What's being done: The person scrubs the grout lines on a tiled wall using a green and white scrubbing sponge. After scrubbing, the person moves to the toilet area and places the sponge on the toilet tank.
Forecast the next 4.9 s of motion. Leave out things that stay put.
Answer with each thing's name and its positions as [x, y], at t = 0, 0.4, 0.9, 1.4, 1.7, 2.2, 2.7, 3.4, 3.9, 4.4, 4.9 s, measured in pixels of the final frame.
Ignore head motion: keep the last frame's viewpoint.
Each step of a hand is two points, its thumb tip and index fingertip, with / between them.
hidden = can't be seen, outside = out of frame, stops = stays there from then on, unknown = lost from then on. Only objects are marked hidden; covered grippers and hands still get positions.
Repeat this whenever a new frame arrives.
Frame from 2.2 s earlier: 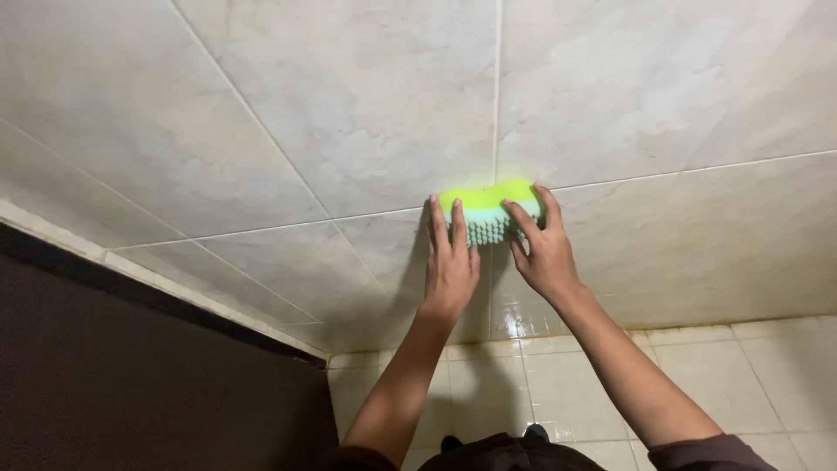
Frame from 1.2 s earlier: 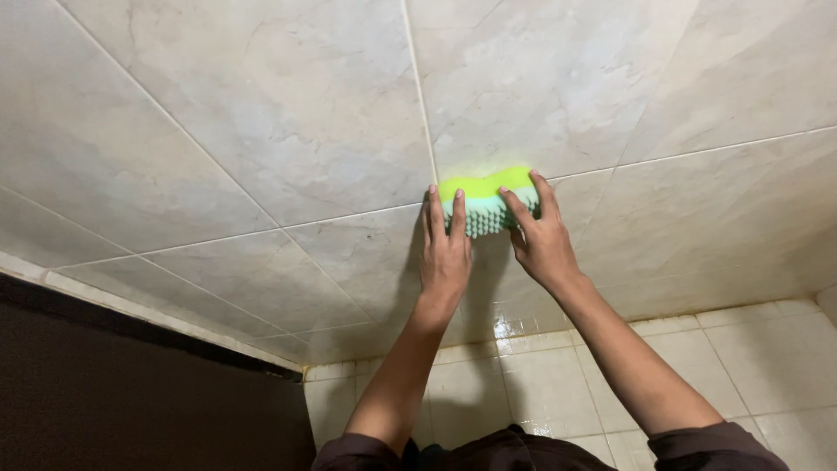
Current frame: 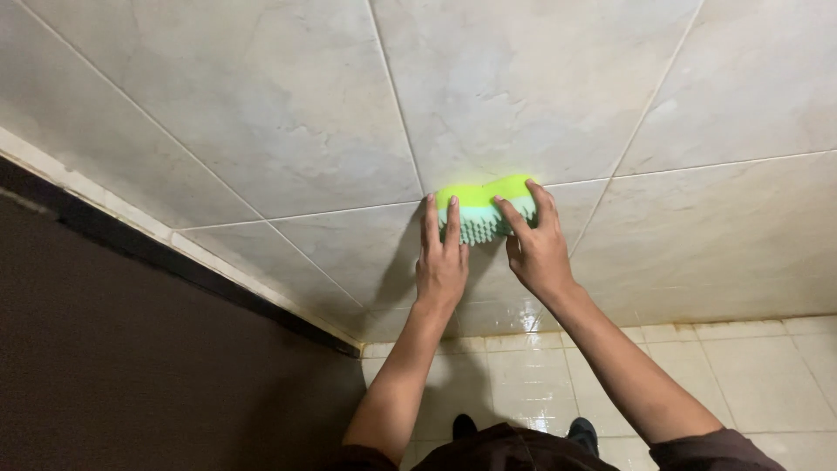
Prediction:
green and white scrubbing sponge: [484, 209] [473, 211] [489, 219] [514, 218] [520, 220] [516, 222] [495, 217] [473, 221] [466, 219] [484, 219] [525, 218]
left hand: [466, 246]/[454, 198] [452, 246]/[438, 204] [473, 246]/[461, 207] [493, 245]/[486, 208] [498, 246]/[493, 212] [490, 246]/[486, 212] [471, 243]/[466, 208] [452, 244]/[442, 211] [444, 243]/[435, 209] [462, 242]/[451, 209] [498, 244]/[491, 209]
right hand: [519, 237]/[498, 199] [502, 240]/[483, 203] [508, 245]/[504, 207] [536, 243]/[533, 208] [543, 248]/[540, 212] [537, 248]/[533, 213] [515, 243]/[511, 208] [494, 246]/[489, 212] [492, 245]/[485, 212] [509, 240]/[503, 209] [550, 236]/[559, 203]

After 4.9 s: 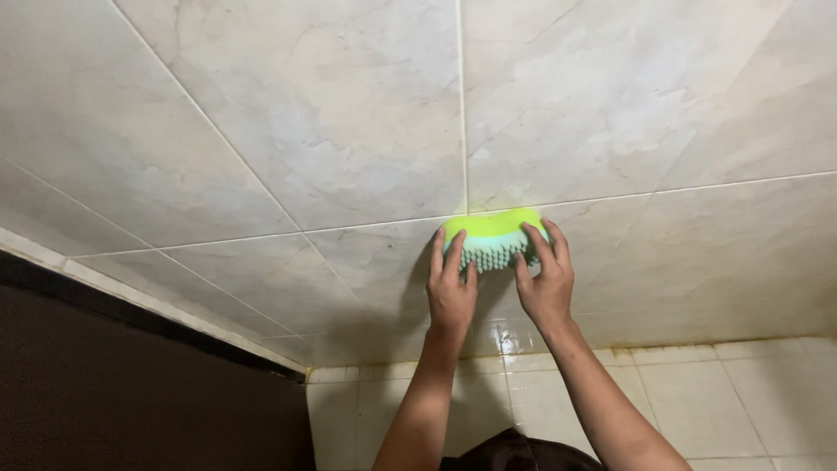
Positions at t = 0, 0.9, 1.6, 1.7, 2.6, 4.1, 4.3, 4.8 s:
green and white scrubbing sponge: [494, 239] [474, 242] [437, 243] [436, 243] [433, 242] [475, 241] [462, 242] [437, 243]
left hand: [471, 264]/[462, 231] [451, 266]/[442, 234] [419, 266]/[404, 234] [417, 267]/[400, 235] [414, 265]/[398, 232] [451, 263]/[438, 230] [439, 262]/[426, 230] [416, 263]/[400, 230]
right hand: [519, 255]/[525, 225] [499, 257]/[507, 225] [456, 254]/[468, 227] [454, 255]/[468, 228] [454, 256]/[464, 226] [502, 257]/[506, 225] [489, 257]/[492, 225] [462, 256]/[466, 226]

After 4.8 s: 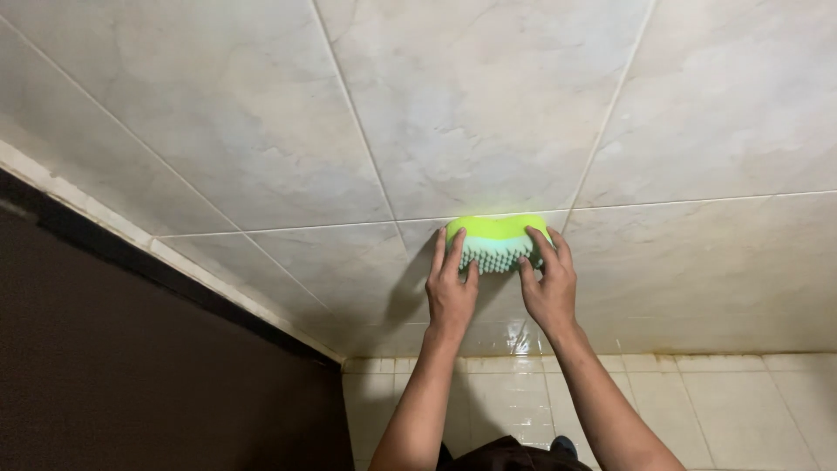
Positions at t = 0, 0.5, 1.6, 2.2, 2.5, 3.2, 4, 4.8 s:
green and white scrubbing sponge: [498, 243] [482, 243] [499, 242] [527, 240] [541, 243] [537, 239] [502, 239] [503, 239]
left hand: [473, 263]/[461, 228] [458, 264]/[445, 228] [476, 260]/[463, 225] [499, 256]/[487, 221] [511, 260]/[501, 224] [509, 257]/[502, 223] [475, 257]/[464, 223] [474, 259]/[463, 223]
right hand: [522, 259]/[529, 228] [509, 258]/[515, 229] [530, 257]/[537, 227] [560, 256]/[582, 212] [575, 261]/[603, 214] [573, 257]/[597, 211] [538, 255]/[563, 207] [536, 257]/[562, 205]

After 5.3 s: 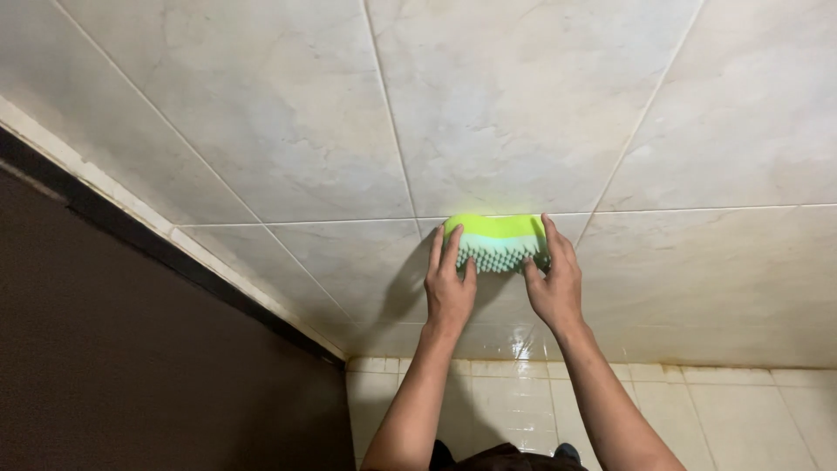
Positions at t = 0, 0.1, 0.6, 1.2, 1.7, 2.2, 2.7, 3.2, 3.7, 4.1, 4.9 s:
green and white scrubbing sponge: [496, 242] [496, 243] [498, 242] [515, 247] [514, 247] [488, 245] [479, 247] [470, 249] [479, 247] [507, 246] [548, 255]
left hand: [470, 260]/[458, 225] [470, 260]/[458, 226] [470, 258]/[460, 224] [486, 263]/[476, 229] [487, 265]/[477, 230] [462, 263]/[451, 228] [454, 266]/[441, 231] [443, 267]/[430, 232] [453, 266]/[439, 231] [476, 264]/[464, 228] [519, 274]/[508, 234]
right hand: [528, 261]/[547, 213] [529, 259]/[547, 213] [533, 260]/[554, 208] [553, 264]/[578, 212] [551, 264]/[575, 211] [527, 262]/[544, 211] [517, 263]/[532, 214] [504, 266]/[524, 216] [512, 265]/[534, 215] [543, 262]/[601, 216] [585, 274]/[625, 221]

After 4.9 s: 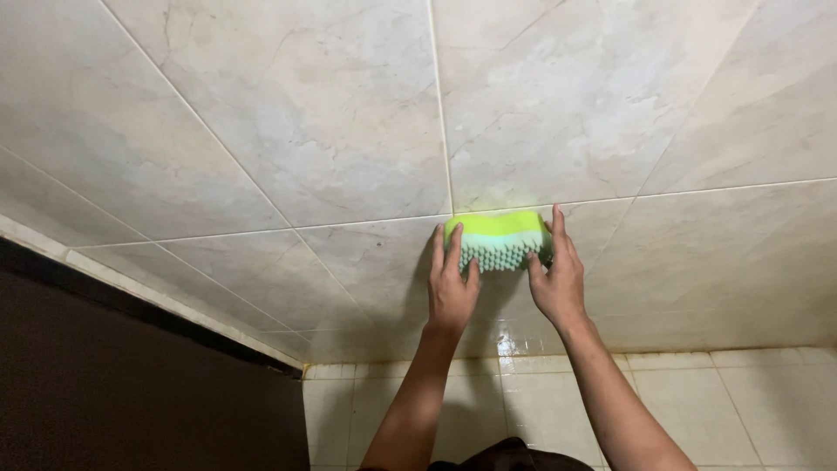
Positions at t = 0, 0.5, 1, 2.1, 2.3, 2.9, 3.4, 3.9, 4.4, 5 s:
green and white scrubbing sponge: [497, 241] [473, 240] [443, 238] [420, 246] [417, 246] [441, 241] [479, 236] [492, 230] [476, 229] [423, 233]
left hand: [473, 261]/[458, 224] [462, 267]/[437, 222] [425, 260]/[407, 223] [400, 271]/[383, 233] [397, 270]/[379, 233] [421, 263]/[401, 227] [457, 255]/[438, 222] [469, 260]/[483, 217] [459, 258]/[463, 217] [409, 262]/[404, 221]
right hand: [532, 255]/[561, 204] [508, 252]/[535, 202] [477, 250]/[497, 201] [455, 257]/[475, 207] [452, 258]/[470, 207] [472, 257]/[498, 205] [512, 256]/[536, 204] [520, 260]/[538, 209] [502, 260]/[516, 210] [448, 260]/[442, 227]

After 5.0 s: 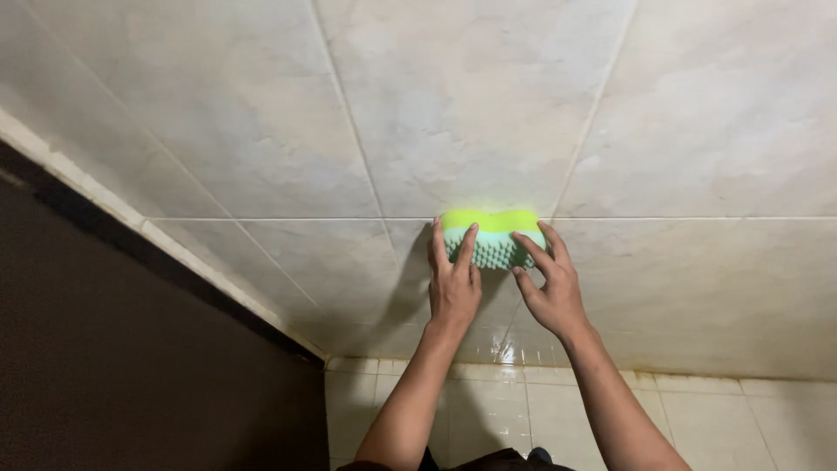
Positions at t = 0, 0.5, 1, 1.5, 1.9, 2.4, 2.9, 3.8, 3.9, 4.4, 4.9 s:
green and white scrubbing sponge: [492, 238] [457, 235] [459, 236] [463, 237] [478, 239] [499, 241] [511, 244] [498, 243] [492, 244] [468, 243] [466, 246]
left hand: [471, 266]/[474, 224] [439, 264]/[438, 220] [441, 263]/[444, 222] [443, 264]/[444, 221] [459, 265]/[459, 223] [482, 267]/[481, 226] [494, 272]/[492, 232] [480, 270]/[481, 231] [474, 271]/[474, 231] [451, 271]/[451, 230] [448, 274]/[449, 232]
right hand: [516, 269]/[515, 235] [481, 263]/[478, 228] [483, 260]/[481, 230] [489, 260]/[483, 232] [502, 262]/[498, 233] [529, 267]/[520, 236] [549, 282]/[526, 263] [524, 274]/[514, 255] [517, 274]/[508, 255] [491, 271]/[483, 255] [487, 269]/[481, 258]

